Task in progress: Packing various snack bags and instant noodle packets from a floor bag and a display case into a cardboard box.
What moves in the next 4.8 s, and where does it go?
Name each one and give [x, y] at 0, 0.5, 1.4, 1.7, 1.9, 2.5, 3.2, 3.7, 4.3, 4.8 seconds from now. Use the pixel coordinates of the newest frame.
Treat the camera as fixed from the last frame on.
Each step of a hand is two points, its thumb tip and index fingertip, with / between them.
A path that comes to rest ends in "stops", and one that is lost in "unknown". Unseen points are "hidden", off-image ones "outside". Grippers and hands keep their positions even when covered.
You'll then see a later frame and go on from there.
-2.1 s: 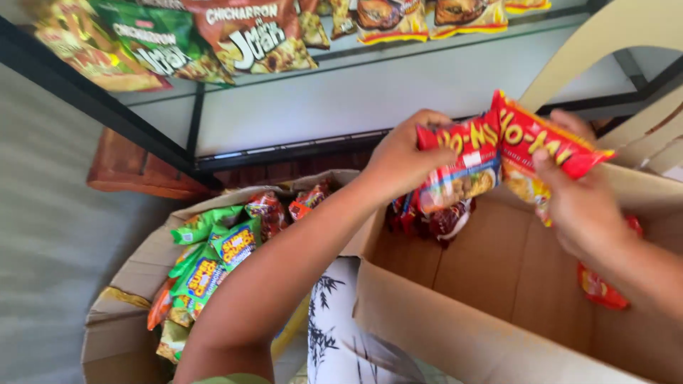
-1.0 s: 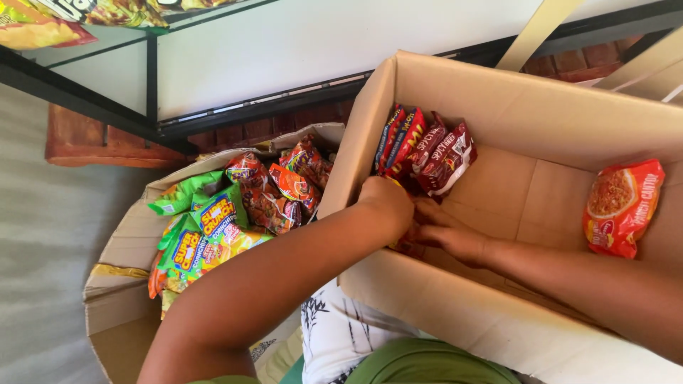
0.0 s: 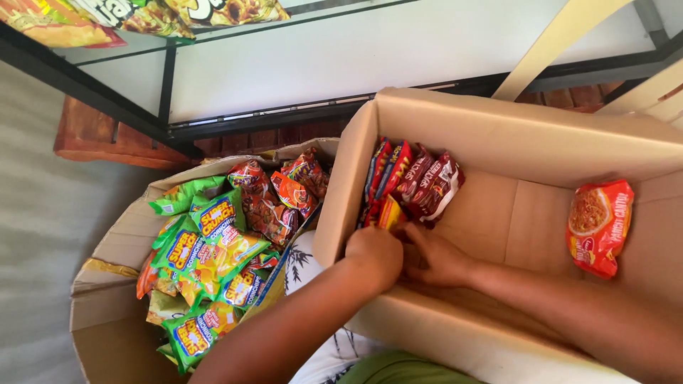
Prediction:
red and yellow Ho-Mi noodle packet: [391, 219] [364, 233] hidden hidden hidden hidden hidden [280, 237] stops
pair of red and blue Ho-Mi noodle packets: hidden hidden outside outside outside outside outside [285, 126] [326, 153] [325, 160]
red and blue Ho-Mi noodle packets: hidden hidden outside outside outside outside outside [409, 104] [395, 234] [356, 250]
left hand: [388, 257]/[384, 256] [374, 270]/[368, 271] outside outside outside outside outside [289, 145]/[273, 90] [343, 188]/[308, 138] [341, 196]/[309, 144]
right hand: [407, 268]/[396, 230] [397, 269]/[379, 244] outside outside outside outside outside [430, 123]/[416, 86] [413, 223]/[404, 210] [398, 208]/[389, 190]

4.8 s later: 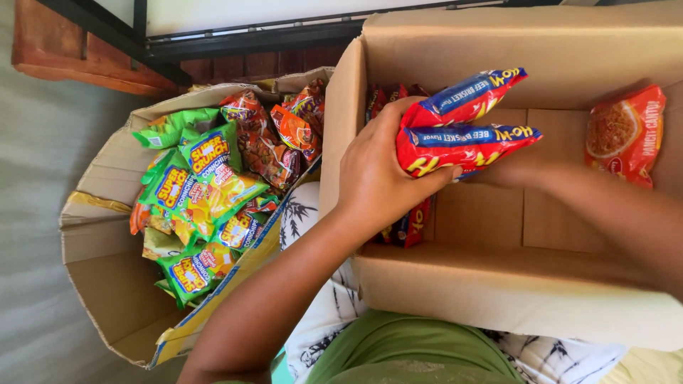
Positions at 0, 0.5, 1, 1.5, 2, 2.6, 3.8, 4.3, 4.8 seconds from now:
pair of red and blue Ho-Mi noodle packets: [461, 128] [529, 178] [498, 200] [518, 185] [484, 186] [480, 190] [500, 254] stops
red and blue Ho-Mi noodle packets: [414, 219] [431, 216] stops
left hand: [454, 171]/[421, 102] [503, 216]/[509, 135] [439, 211]/[457, 160] [428, 182]/[436, 163] [471, 140]/[475, 130] [456, 142]/[462, 127] [420, 155]/[437, 133] unknown
right hand: [462, 173]/[450, 152] [554, 235]/[532, 97] [487, 225]/[506, 143] [506, 208]/[530, 148] [466, 190]/[487, 153] [468, 172]/[470, 177] [479, 152]/[481, 102] outside unknown

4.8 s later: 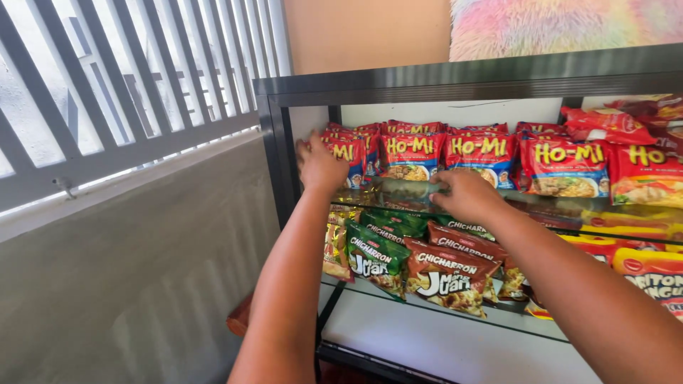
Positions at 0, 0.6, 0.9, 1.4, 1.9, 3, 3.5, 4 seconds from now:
stack of three red Ho-Mi noodle packets: [341, 160] [348, 156] [354, 161] [374, 164] [402, 174] outside outside outside
left hand: [341, 161]/[311, 130] [352, 157]/[305, 141] [359, 160]/[307, 140] [378, 162]/[354, 148] [402, 174]/[368, 151] outside/[586, 338] outside outside
right hand: [433, 198]/[432, 183] [427, 194]/[431, 180] [425, 196]/[432, 179] [416, 195]/[434, 169] [411, 202]/[427, 178] outside outside outside

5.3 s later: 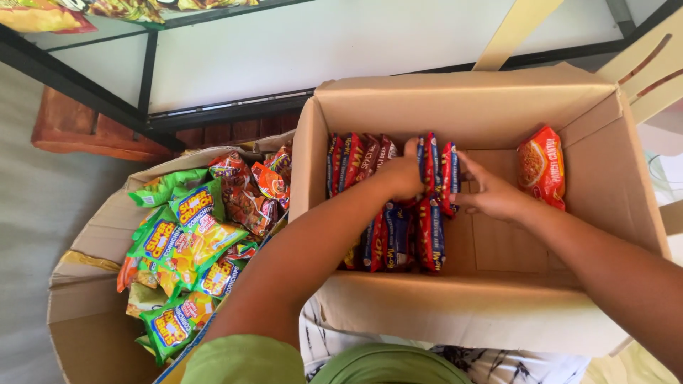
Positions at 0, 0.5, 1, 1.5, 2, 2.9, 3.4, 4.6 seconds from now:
stack of three red Ho-Mi noodle packets: [438, 167] [433, 165] [390, 173] stops
left hand: [427, 182]/[409, 136] [406, 181]/[398, 146] [370, 178]/[373, 156] outside outside outside outside outside
right hand: [450, 201]/[456, 151] [446, 203]/[449, 148] [434, 187]/[431, 156] outside outside outside outside outside

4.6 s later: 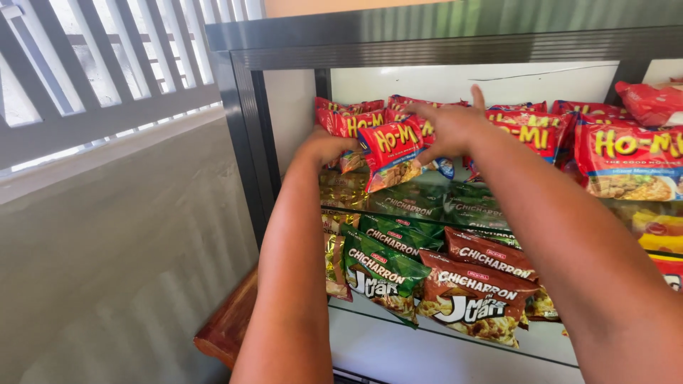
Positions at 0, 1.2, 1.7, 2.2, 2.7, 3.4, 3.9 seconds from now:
bunch of red and blue Ho-Mi noodle packets: [403, 149] [631, 360] outside outside outside outside outside
pair of red Ho-Mi packets with price sticker: [350, 137] [455, 288] outside outside outside outside outside
left hand: [358, 147]/[352, 139] [486, 355]/[433, 287] outside outside outside outside outside
right hand: [417, 165]/[412, 105] [603, 345]/[628, 281] outside outside outside outside unknown

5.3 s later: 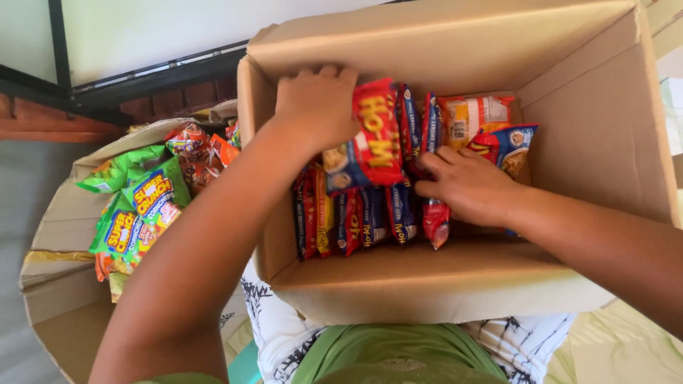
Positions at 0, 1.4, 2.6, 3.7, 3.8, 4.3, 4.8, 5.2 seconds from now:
bunch of red and blue Ho-Mi noodle packets: [464, 181] [484, 201] [475, 183] [465, 221] [466, 221] [466, 225] [443, 212] [443, 212]
pair of red Ho-Mi packets with price sticker: [365, 137] [349, 146] stops
orange Pancit Canton noodle packet: [476, 121] [476, 121] [476, 121] [476, 121] [490, 127] [455, 139] [443, 136] [441, 128]
left hand: [352, 131]/[348, 83] [439, 203]/[436, 201] [448, 228]/[472, 220] [453, 211]/[482, 194] [453, 212]/[482, 195] [452, 218]/[480, 201] [347, 158]/[388, 124] [348, 155]/[383, 138]
right hand: [452, 210]/[420, 188] [471, 202]/[473, 177] [500, 162]/[501, 146] [478, 145]/[501, 95] [465, 147]/[490, 89] [442, 147]/[462, 84] [451, 144]/[487, 78] [463, 162]/[463, 115]

